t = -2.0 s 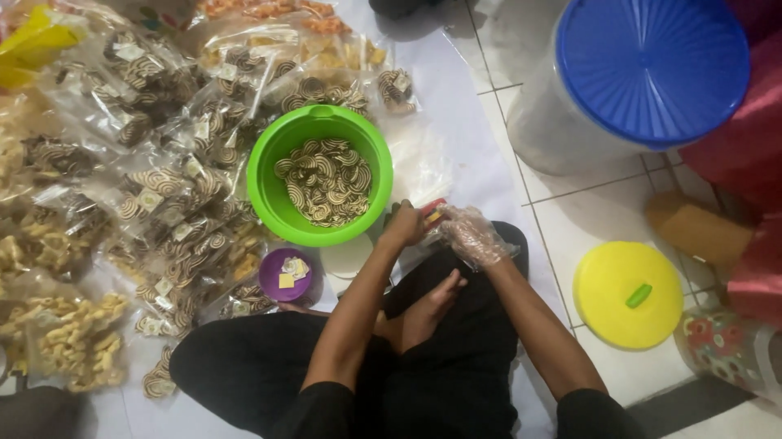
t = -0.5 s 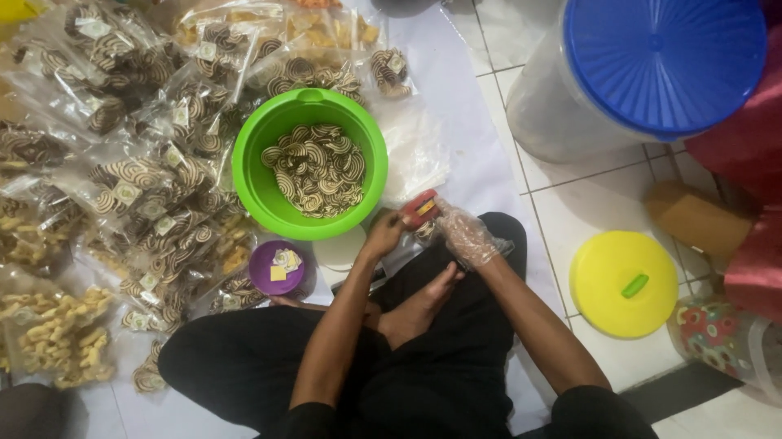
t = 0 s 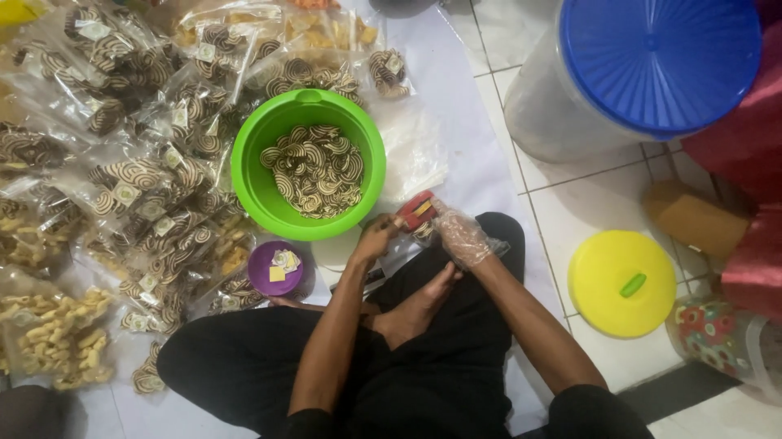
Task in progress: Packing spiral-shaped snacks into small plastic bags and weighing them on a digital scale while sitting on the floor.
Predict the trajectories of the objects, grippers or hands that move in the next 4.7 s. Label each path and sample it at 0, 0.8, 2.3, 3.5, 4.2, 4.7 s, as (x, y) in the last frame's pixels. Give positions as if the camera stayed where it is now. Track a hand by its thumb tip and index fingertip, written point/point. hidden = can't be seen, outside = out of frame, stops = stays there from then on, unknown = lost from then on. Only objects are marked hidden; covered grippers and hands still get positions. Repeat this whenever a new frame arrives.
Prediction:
left hand: (403, 220)/(402, 222) (427, 208)/(424, 206) (404, 218)/(405, 224) (408, 214)/(410, 219) (419, 213)/(421, 218) (431, 196)/(431, 201)

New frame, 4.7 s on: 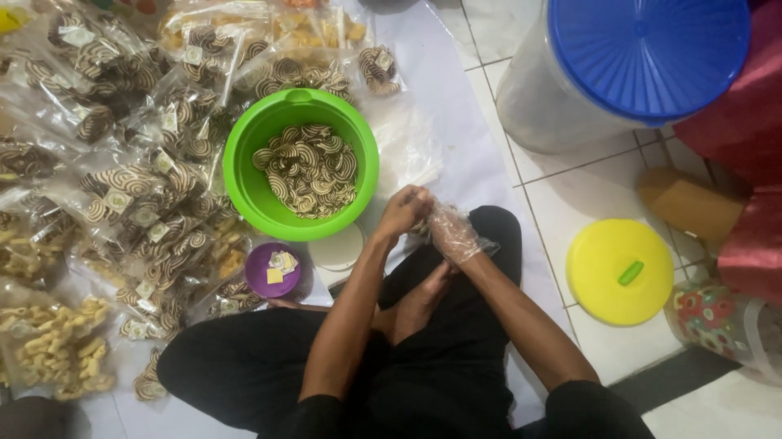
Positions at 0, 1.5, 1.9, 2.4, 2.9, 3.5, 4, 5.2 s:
left hand: (427, 190)/(427, 195) (416, 201)/(418, 204) (431, 190)/(432, 193) (417, 195)/(418, 201) (421, 194)/(421, 201) (428, 205)/(413, 200) (412, 213)/(395, 217) (385, 223)/(390, 227)
right hand: (431, 224)/(429, 207) (425, 212)/(429, 193) (430, 214)/(429, 204) (424, 215)/(422, 195) (420, 202)/(420, 190) (426, 211)/(425, 191) stops

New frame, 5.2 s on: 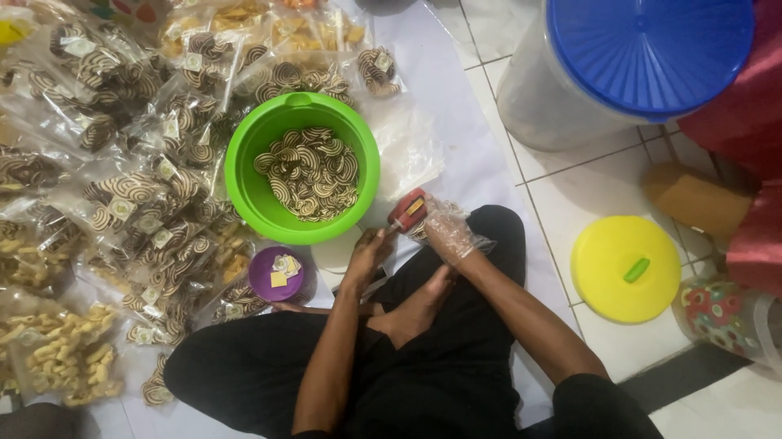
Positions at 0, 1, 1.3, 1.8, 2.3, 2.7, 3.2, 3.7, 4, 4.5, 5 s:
left hand: (385, 228)/(390, 231) (384, 233)/(385, 236) (381, 243)/(380, 246) (417, 218)/(413, 221) (407, 213)/(408, 219) (410, 210)/(409, 217) (409, 211)/(407, 217) (416, 212)/(417, 221) (406, 216)/(407, 220) (406, 218)/(407, 221) (399, 221)/(398, 226)

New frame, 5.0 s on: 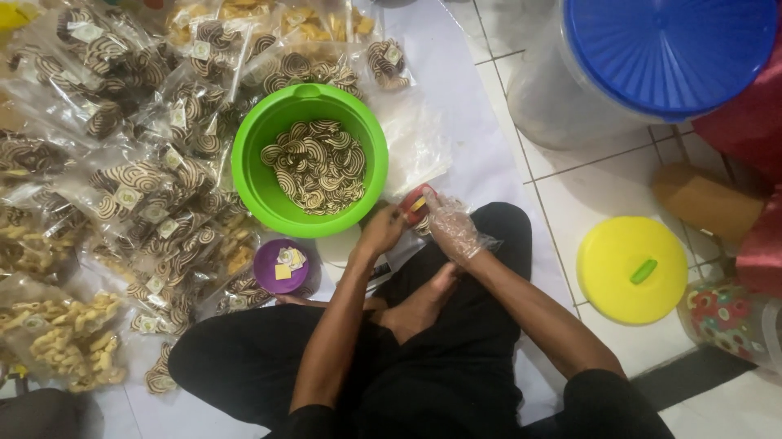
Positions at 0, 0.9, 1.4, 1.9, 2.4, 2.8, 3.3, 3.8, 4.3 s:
red mini heat sealer: (417, 204) (417, 200) (417, 203) (416, 206) (415, 207) (414, 210) (407, 221) (407, 221) hidden
clear bag of spiral snacks: (423, 227) (423, 226) (420, 228) (420, 231) (418, 232) (418, 233) (417, 236) (377, 227) (358, 251)
left hand: (405, 217)/(405, 222) (412, 211)/(413, 215) (406, 217)/(406, 221) (400, 225)/(401, 227) (397, 230)/(403, 226) (392, 236)/(396, 228) (395, 240)/(398, 231) (376, 229)/(374, 212) (362, 235)/(355, 218)
right hand: (436, 213)/(427, 187) (436, 218)/(428, 199) (432, 217)/(409, 191) (432, 218)/(411, 194) (434, 218)/(412, 195) (433, 223)/(417, 212) (439, 227)/(436, 224) (384, 228)/(377, 220) (355, 244)/(345, 232)

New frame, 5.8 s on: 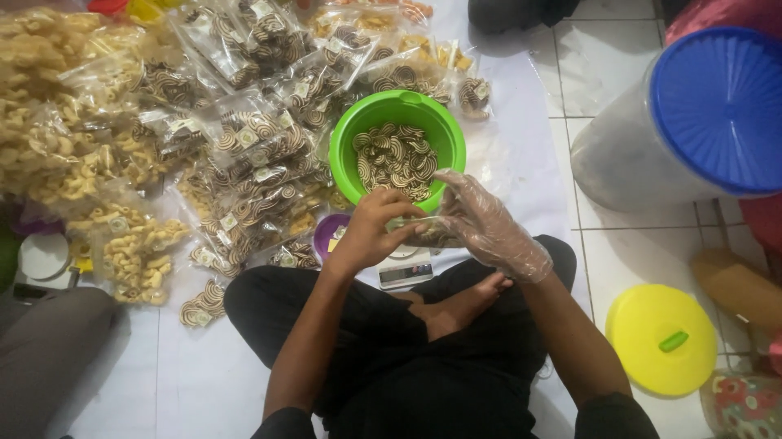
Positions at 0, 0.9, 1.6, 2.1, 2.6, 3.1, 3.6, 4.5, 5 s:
clear bag of spiral snacks: (429, 232) (424, 227) (428, 241) (425, 240) (364, 209) (326, 143) (310, 83) (311, 83) (299, 85)
left hand: (423, 229)/(423, 220) (414, 224)/(412, 214) (423, 239)/(428, 234) (402, 241)/(409, 237) (329, 190)/(336, 190) (288, 132)/(286, 131) (315, 100)/(295, 64) (314, 107)/(293, 68) (396, 150)/(393, 123)
right hand: (440, 218)/(431, 170) (440, 217)/(433, 190) (435, 221)/(437, 216) (432, 214)/(434, 203) (380, 175)/(384, 165) (337, 110)/(340, 113) (315, 55)/(318, 59) (308, 98)/(316, 67) (433, 118)/(434, 103)

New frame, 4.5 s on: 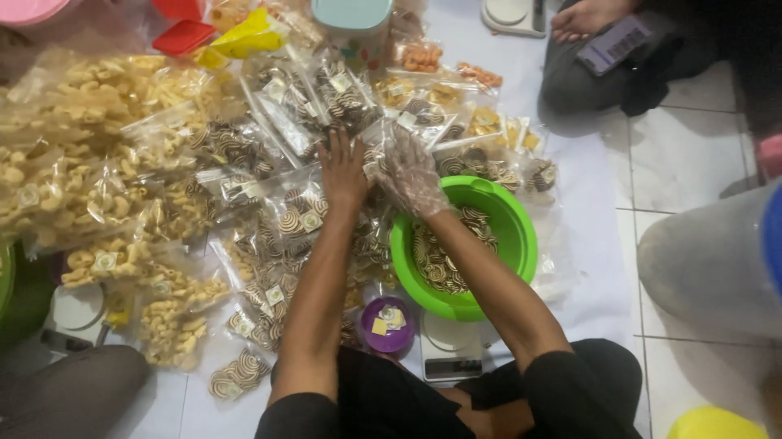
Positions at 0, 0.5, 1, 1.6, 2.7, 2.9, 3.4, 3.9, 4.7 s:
red mini heat sealer: (525, 323) (525, 323) (535, 319) (512, 310) (512, 310) (529, 322) (548, 418) stops
empty clear plastic bag: hidden hidden hidden hidden (552, 249) (564, 266) (545, 384) (491, 393) (454, 368)
left hand: (374, 178)/(358, 137) (466, 248)/(467, 221) (548, 328)/(544, 314) (520, 289)/(505, 274) (515, 290)/(508, 271) (526, 319)/(524, 310) (487, 350)/(463, 291) (434, 366)/(445, 350) (464, 384)/(439, 383)
right hand: (373, 177)/(385, 142) (508, 215)/(510, 196) (537, 273)/(549, 269) (539, 284)/(556, 262) (590, 238)/(587, 240) (612, 246)/(616, 248) (548, 351)/(527, 340) (547, 380)/(531, 373) (522, 375)/(529, 349)

